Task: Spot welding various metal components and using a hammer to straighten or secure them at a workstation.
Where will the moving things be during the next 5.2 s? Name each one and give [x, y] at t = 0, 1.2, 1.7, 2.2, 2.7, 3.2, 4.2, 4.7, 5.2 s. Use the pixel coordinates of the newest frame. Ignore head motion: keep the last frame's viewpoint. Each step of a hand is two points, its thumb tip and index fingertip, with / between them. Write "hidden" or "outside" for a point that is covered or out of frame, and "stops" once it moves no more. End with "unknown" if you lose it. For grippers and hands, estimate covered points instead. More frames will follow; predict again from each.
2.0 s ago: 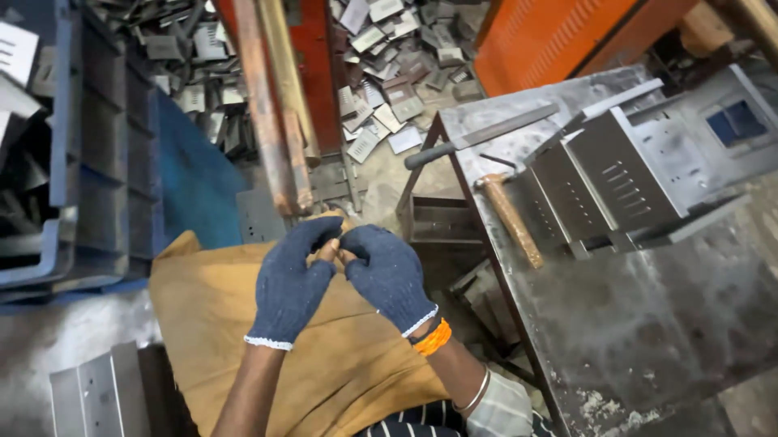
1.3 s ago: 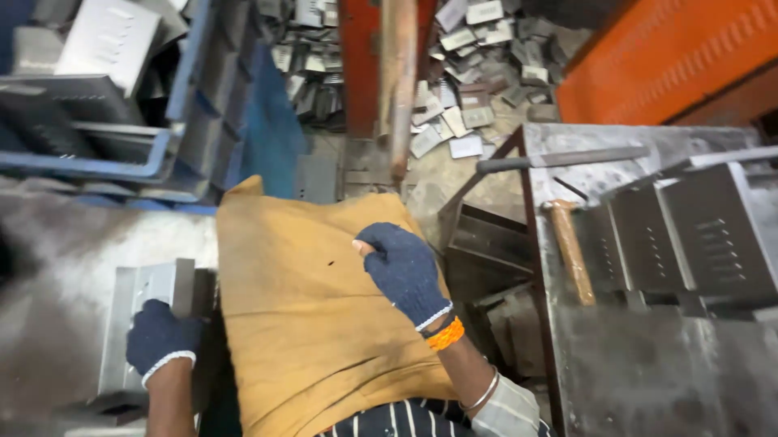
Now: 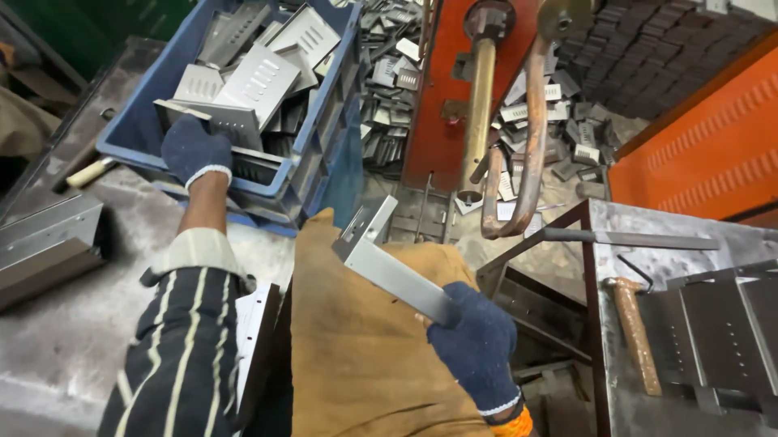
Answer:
large perforated sheet-metal chassis: [395, 267] [622, 248] [572, 252] [569, 253] [585, 245] [592, 201] [606, 166] stops
small louvered metal end plate: [213, 124] [420, 276] [442, 279] [455, 272] hidden hidden [475, 194] stops
left hand: [224, 129]/[205, 126] [409, 273]/[439, 264] [444, 263]/[455, 265] [437, 240]/[461, 254] [483, 314]/[458, 245] [504, 280]/[449, 213] [514, 263]/[459, 177] [513, 245]/[461, 177] [511, 243]/[459, 181]
right hand: [422, 316]/[444, 296] [625, 273]/[605, 243] [539, 308]/[545, 279] [537, 307]/[538, 277] [551, 305]/[552, 275] [548, 258]/[543, 236] [541, 230]/[548, 209] [554, 214]/[554, 193] [551, 220]/[552, 199]

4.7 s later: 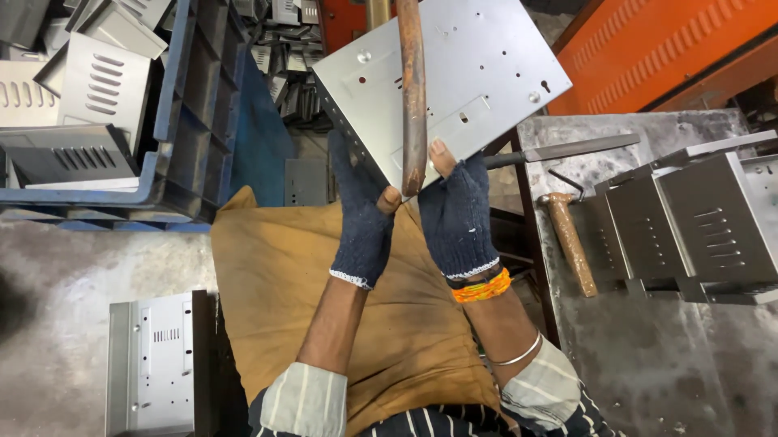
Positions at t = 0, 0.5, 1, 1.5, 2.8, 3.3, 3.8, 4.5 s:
large perforated sheet-metal chassis: [440, 85] [444, 86] [446, 85] [450, 87] [454, 108] [462, 112] [464, 111] [457, 123]
small louvered metal end plate: [353, 141] [356, 140] [357, 146] [367, 160] [452, 207] [448, 211] [447, 217] [445, 222]
left hand: [399, 192]/[342, 125] [399, 189]/[342, 130] [402, 192]/[346, 129] [333, 184]/[345, 137] [390, 198]/[389, 157] [378, 191]/[391, 151] [380, 191]/[392, 174] [383, 196]/[395, 166]
right hand: [439, 146]/[439, 122] [438, 153]/[438, 129] [439, 158]/[442, 130] [455, 156]/[456, 123] [509, 131]/[481, 128] [511, 137]/[492, 117] [505, 149]/[497, 115] [506, 144]/[490, 122]

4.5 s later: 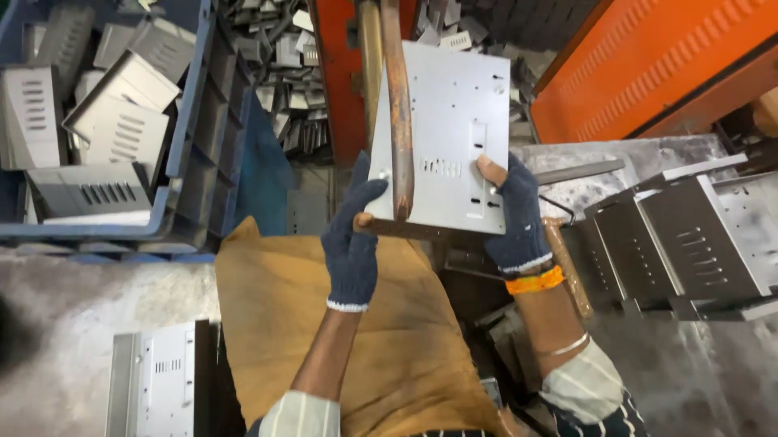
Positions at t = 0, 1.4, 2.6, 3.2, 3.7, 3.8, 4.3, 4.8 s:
large perforated sheet-metal chassis: [440, 140] [440, 105] [383, 129] [414, 127] [426, 247] [440, 243] [440, 247] [456, 253]
small louvered metal end plate: [432, 233] [458, 201] hidden [406, 223] [416, 300] [429, 299] [440, 283] [456, 276]
hammer with brown handle: [568, 267] [568, 267] [568, 267] [568, 267] [568, 267] [568, 267] [558, 226] [614, 234]
left hand: [371, 208]/[383, 180] [420, 219]/[391, 169] [331, 223]/[320, 184] [360, 212]/[337, 179] [423, 273]/[414, 257] [428, 268]/[423, 260] [423, 240]/[430, 243] [441, 232]/[448, 237]
right hand: [486, 159]/[472, 139] [491, 121]/[473, 109] [436, 139]/[428, 110] [466, 160]/[448, 149] [456, 245]/[450, 238] [492, 230]/[500, 221] [534, 223]/[548, 214] [536, 232]/[556, 200]

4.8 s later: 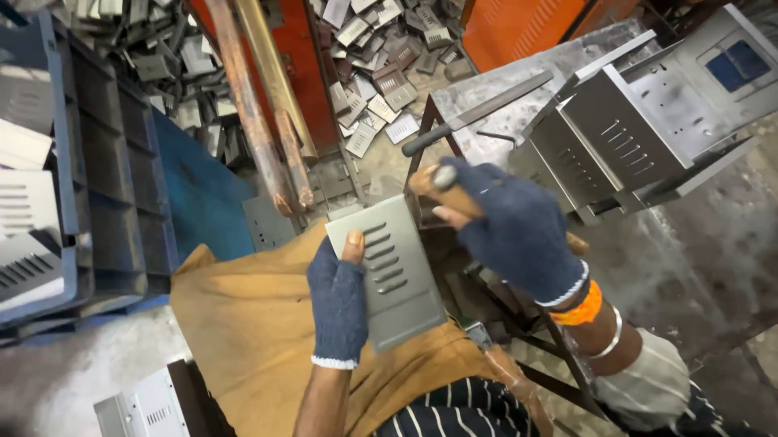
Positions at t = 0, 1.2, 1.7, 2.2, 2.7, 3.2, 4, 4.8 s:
large perforated sheet-metal chassis: [379, 249] [385, 251] [384, 256] [395, 252] [391, 257] [399, 235] [373, 260] [374, 182]
small louvered metal end plate: [385, 273] [389, 277] [386, 278] [399, 283] [395, 279] [398, 239] [373, 265] [286, 222]
hammer with brown handle: [480, 206] [466, 245] [509, 245] [483, 255] [483, 250] [531, 306] [501, 171] [481, 217]
left hand: [353, 234]/[369, 234] [357, 240]/[363, 240] [374, 243]/[377, 239] [374, 245]/[376, 241] [369, 243]/[373, 242] [406, 245]/[389, 218] [363, 266]/[362, 253] [307, 246]/[254, 183]
right hand: [441, 208]/[450, 169] [459, 211]/[446, 201] [495, 216]/[485, 190] [476, 231]/[478, 198] [464, 239]/[464, 203] [516, 277]/[503, 267] [493, 184]/[486, 160] [333, 181]/[369, 200]

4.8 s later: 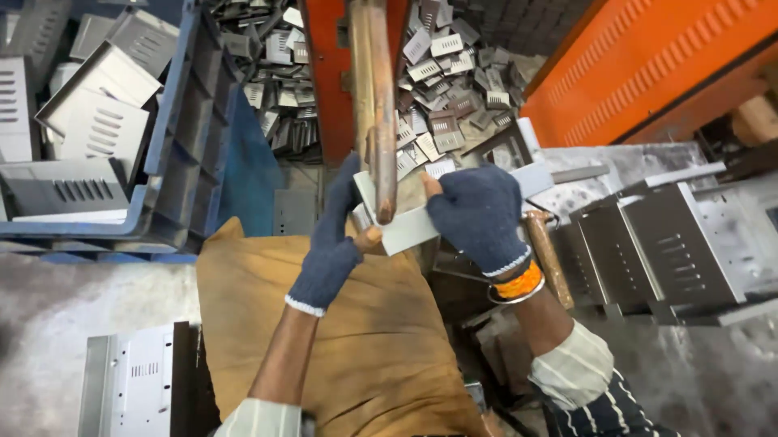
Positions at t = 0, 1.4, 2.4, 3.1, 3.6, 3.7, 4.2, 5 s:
large perforated sheet-metal chassis: [459, 194] [477, 170] [275, 160] [289, 155] [296, 147] [295, 142] [328, 281] [750, 213]
small louvered metal end plate: [368, 204] [375, 189] [396, 196] [398, 205] [404, 191] [401, 190] [414, 275] outside
left hand: [381, 231]/[351, 160] [375, 179]/[365, 137] [355, 182]/[337, 178] [364, 190]/[347, 180] [378, 173]/[353, 166] [379, 173]/[352, 164] [406, 263]/[391, 280] [604, 323]/[604, 311]
right hand: [423, 182]/[447, 209] [423, 163]/[444, 184] [381, 223]/[397, 151] [379, 233]/[401, 165] [404, 200]/[418, 145] [408, 196]/[421, 139] [449, 239]/[426, 237] outside

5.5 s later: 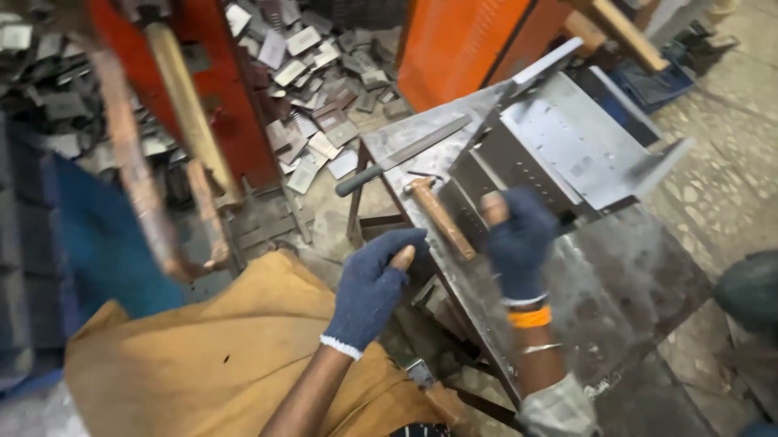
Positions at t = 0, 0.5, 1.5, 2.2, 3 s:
large perforated sheet-metal chassis: outside outside [134, 414] [79, 351] [39, 376]
left hand: [407, 252]/[418, 236] [219, 340]/[219, 314] [226, 380]/[221, 365] outside outside
right hand: [491, 198]/[493, 211] [298, 320]/[304, 323] [226, 391]/[163, 336] [188, 349]/[201, 312] [177, 364]/[195, 324]

